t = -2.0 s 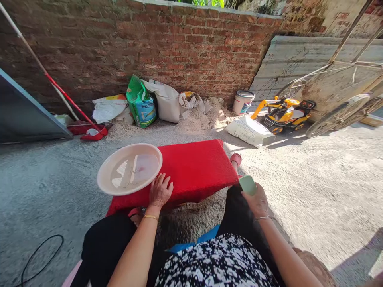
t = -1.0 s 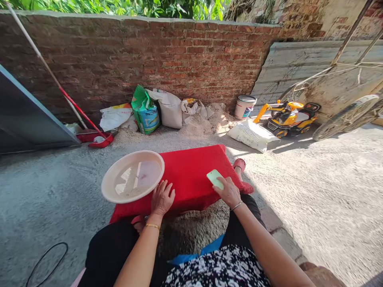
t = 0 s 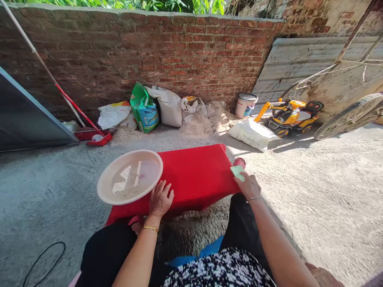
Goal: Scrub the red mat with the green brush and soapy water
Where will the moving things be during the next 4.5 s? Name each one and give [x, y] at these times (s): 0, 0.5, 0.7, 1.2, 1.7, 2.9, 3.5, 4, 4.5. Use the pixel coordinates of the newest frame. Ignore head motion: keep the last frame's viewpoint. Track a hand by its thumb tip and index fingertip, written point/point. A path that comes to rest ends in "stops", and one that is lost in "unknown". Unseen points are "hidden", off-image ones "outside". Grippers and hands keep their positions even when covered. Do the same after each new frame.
light green scrub brush: [238, 173] [193, 183] [194, 182] [221, 177] [191, 189] [167, 190] [171, 174] [170, 181] hidden
left hand: [171, 191]/[171, 184] [171, 191]/[170, 185] [171, 191]/[170, 185] [177, 213]/[178, 206] [175, 230]/[174, 227] [171, 224]/[173, 219] [169, 222]/[172, 219] [171, 222]/[173, 218] [175, 222]/[178, 220]
right hand: [234, 177]/[239, 174] [194, 190]/[196, 183] [195, 189]/[196, 182] [219, 183]/[223, 178] [191, 197]/[193, 189] [169, 198]/[172, 190] [168, 178]/[174, 181] [171, 180]/[173, 178] unknown

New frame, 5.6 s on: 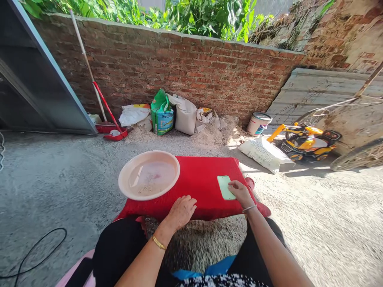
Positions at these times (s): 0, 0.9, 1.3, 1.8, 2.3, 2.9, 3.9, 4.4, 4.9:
light green scrub brush: [226, 187] [195, 181] [253, 178] [205, 173] [221, 171] [246, 171] [246, 170] [187, 166] [244, 166]
left hand: [195, 206]/[196, 205] [190, 197]/[190, 189] stops
right hand: [229, 186]/[229, 185] [196, 188]/[196, 182] [246, 180]/[249, 178] [205, 180]/[205, 175] [218, 177]/[220, 172] [241, 174]/[245, 172] [242, 172]/[247, 172] [186, 173]/[188, 167] [240, 168]/[244, 167]

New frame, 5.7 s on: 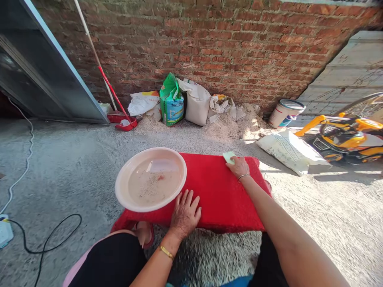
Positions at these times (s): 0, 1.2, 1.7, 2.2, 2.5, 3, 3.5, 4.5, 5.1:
light green scrub brush: [230, 158] [248, 156] [263, 194] [193, 178] [206, 178] [187, 193] [188, 202] [232, 207] [207, 205]
left hand: [199, 207]/[199, 198] [199, 208]/[199, 198] [199, 211]/[200, 202] [183, 221]/[185, 222] [173, 226]/[173, 223] [170, 224]/[168, 221] [164, 222]/[161, 219] [176, 220]/[173, 217] [179, 213]/[177, 212]
right hand: [228, 164]/[231, 159] [244, 160]/[248, 157] [257, 197]/[259, 196] [188, 185]/[193, 182] [200, 184]/[206, 182] [179, 198]/[189, 195] [182, 206]/[192, 205] [226, 210]/[235, 212] [208, 217]/[211, 207]

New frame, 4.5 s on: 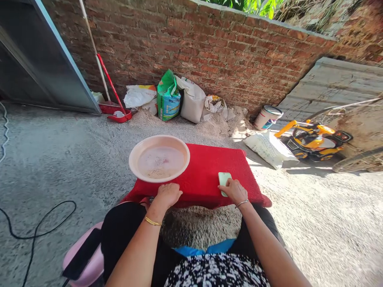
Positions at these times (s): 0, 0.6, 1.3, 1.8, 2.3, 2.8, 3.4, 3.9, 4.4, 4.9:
light green scrub brush: [225, 183] [205, 183] [201, 172] [210, 167] [247, 172] [210, 177] [225, 189] [273, 203] [200, 201] [213, 200]
left hand: [181, 192]/[177, 192] [184, 187]/[181, 188] [189, 199]/[189, 182] [186, 199]/[189, 183] [187, 198]/[189, 183] [192, 196]/[195, 179] [190, 195]/[196, 180] [189, 196]/[195, 183] [178, 189]/[180, 187] [171, 176]/[173, 171]
right hand: [220, 186]/[227, 188] [206, 191]/[209, 184] [202, 180]/[203, 174] [209, 174]/[211, 170] [243, 176]/[247, 174] [213, 184]/[213, 178] [226, 198]/[227, 190] [267, 207]/[272, 203] [205, 211]/[200, 200] [220, 208]/[212, 201]

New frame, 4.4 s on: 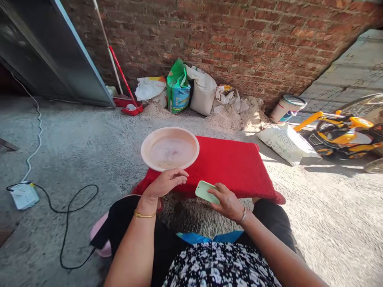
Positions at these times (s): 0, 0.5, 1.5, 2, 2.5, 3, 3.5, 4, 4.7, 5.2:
light green scrub brush: [208, 192] [221, 192] [206, 171] [206, 177] [262, 183] [229, 181] [206, 171] [205, 169] [223, 158] [204, 152]
left hand: [186, 179]/[188, 178] [179, 166]/[181, 162] [182, 160]/[184, 158] [196, 166]/[199, 166] [206, 173]/[210, 174] [226, 186]/[221, 179] [203, 170]/[203, 172] [211, 178]/[203, 165] [230, 164]/[223, 156] [211, 156]/[204, 150]
right hand: [213, 202]/[207, 192] [228, 201]/[220, 193] [208, 170]/[209, 170] [210, 176]/[209, 174] [265, 181]/[265, 180] [233, 181]/[231, 182] [252, 180]/[249, 179] [245, 181]/[240, 181] [245, 182]/[240, 182] [258, 176]/[255, 173]

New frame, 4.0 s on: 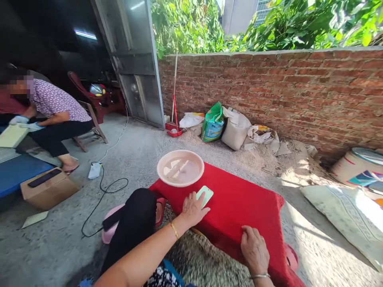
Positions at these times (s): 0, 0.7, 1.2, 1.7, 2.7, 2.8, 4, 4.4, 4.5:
light green scrub brush: [203, 196] [228, 194] [209, 180] [235, 186] [220, 170] [230, 173] hidden [274, 198] [246, 185]
left hand: [207, 208]/[203, 192] [233, 203]/[229, 192] [215, 186]/[211, 179] [239, 193]/[235, 184] [226, 174]/[219, 169] [236, 179]/[230, 173] [256, 180]/[250, 178] [271, 199]/[263, 194] [252, 191]/[245, 186]
right hand: [246, 232]/[242, 229] [245, 232]/[241, 230] [262, 231]/[262, 227] [279, 235]/[279, 235] [276, 232]/[279, 233] [276, 233]/[279, 233] [276, 233]/[279, 232] [281, 233]/[279, 233] [289, 237]/[282, 236]

